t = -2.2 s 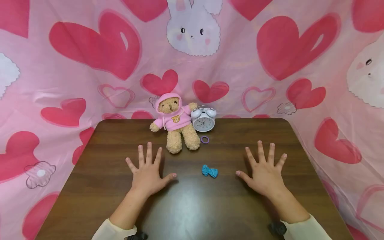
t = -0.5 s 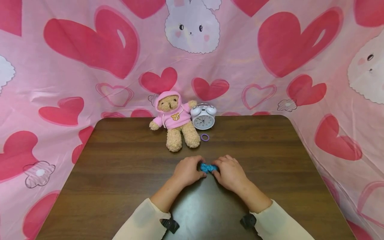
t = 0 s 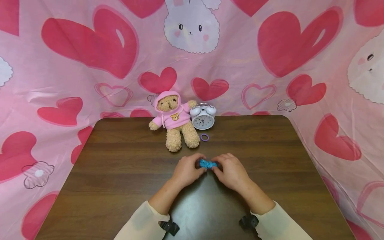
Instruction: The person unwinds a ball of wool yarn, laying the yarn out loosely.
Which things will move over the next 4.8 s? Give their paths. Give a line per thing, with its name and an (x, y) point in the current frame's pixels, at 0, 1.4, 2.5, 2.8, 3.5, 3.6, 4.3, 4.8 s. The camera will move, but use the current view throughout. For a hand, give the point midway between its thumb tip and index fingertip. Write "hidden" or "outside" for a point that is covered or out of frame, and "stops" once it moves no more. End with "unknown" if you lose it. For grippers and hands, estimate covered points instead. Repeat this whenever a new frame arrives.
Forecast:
small ball of blue yarn: (208, 164) (203, 160) (205, 156) (205, 165) (196, 155) (197, 160) (188, 153) (182, 158)
left hand: (206, 165) (204, 162) (199, 160) (200, 168) (192, 158) (192, 162) (184, 156) (178, 160)
right hand: (212, 166) (208, 164) (215, 155) (214, 158) (218, 162) (220, 161) (228, 160) (237, 158)

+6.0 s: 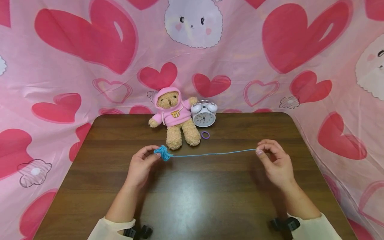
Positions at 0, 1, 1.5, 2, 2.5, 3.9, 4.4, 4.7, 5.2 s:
small ball of blue yarn: (163, 153) (145, 154) (132, 155) (123, 155) (116, 155) (123, 151) (132, 151) (140, 151) (152, 151)
left hand: (158, 152) (139, 151) (127, 152) (116, 152) (109, 152) (117, 147) (126, 147) (135, 147) (147, 146)
right hand: (260, 151) (279, 147) (286, 147) (293, 147) (300, 147) (298, 155) (290, 151) (279, 149) (260, 147)

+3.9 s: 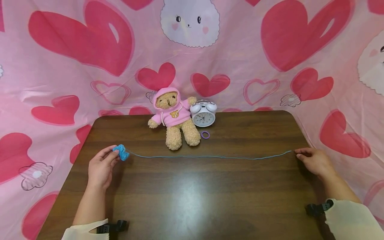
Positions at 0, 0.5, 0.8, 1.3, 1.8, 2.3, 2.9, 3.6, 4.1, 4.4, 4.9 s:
small ball of blue yarn: (122, 152) (131, 152) (139, 152) (151, 152) (164, 152) (175, 153) (187, 156) (185, 158) (183, 157) (182, 156) (176, 156)
left hand: (116, 149) (126, 148) (134, 148) (146, 147) (160, 147) (171, 148) (184, 150) (182, 151) (179, 150) (178, 149) (173, 149)
right hand: (300, 154) (292, 150) (280, 148) (260, 147) (245, 150) (228, 149) (205, 155) (187, 162) (189, 163) (188, 164) (193, 160)

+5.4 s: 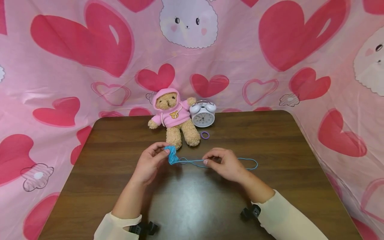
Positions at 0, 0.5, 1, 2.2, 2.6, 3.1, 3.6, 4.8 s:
small ball of blue yarn: (172, 155) (166, 154) (160, 156) (147, 153) (145, 151) (143, 149) (140, 155) (124, 154)
left hand: (169, 149) (162, 149) (156, 151) (142, 149) (138, 149) (136, 149) (133, 151) (116, 150)
right hand: (203, 162) (216, 163) (230, 160) (261, 156) (270, 156) (276, 156) (282, 152) (308, 150)

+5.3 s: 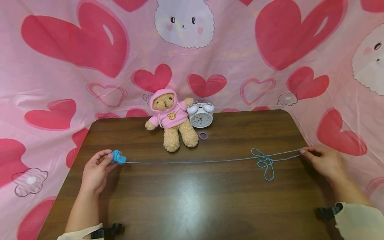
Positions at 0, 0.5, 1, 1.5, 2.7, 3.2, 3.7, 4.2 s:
small ball of blue yarn: (118, 157) (124, 157) (125, 156) (124, 156) (136, 156) (140, 156) (142, 152) (149, 151)
left hand: (111, 154) (116, 153) (117, 153) (116, 152) (130, 150) (135, 149) (140, 150) (148, 151)
right hand: (305, 151) (302, 152) (306, 151) (305, 152) (281, 147) (262, 146) (242, 147) (224, 149)

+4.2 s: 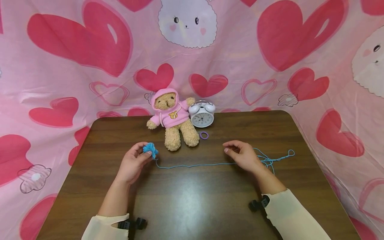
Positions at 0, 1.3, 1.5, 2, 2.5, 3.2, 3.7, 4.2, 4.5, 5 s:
small ball of blue yarn: (151, 150) (175, 149) (176, 149) (174, 149) (170, 148) (160, 148) (153, 147) (146, 147) (142, 148) (137, 148)
left hand: (149, 150) (174, 149) (176, 149) (174, 149) (169, 148) (160, 149) (152, 148) (145, 148) (140, 147) (135, 148)
right hand: (225, 149) (186, 160) (185, 160) (189, 158) (200, 157) (216, 156) (230, 156) (245, 157) (255, 156) (271, 156)

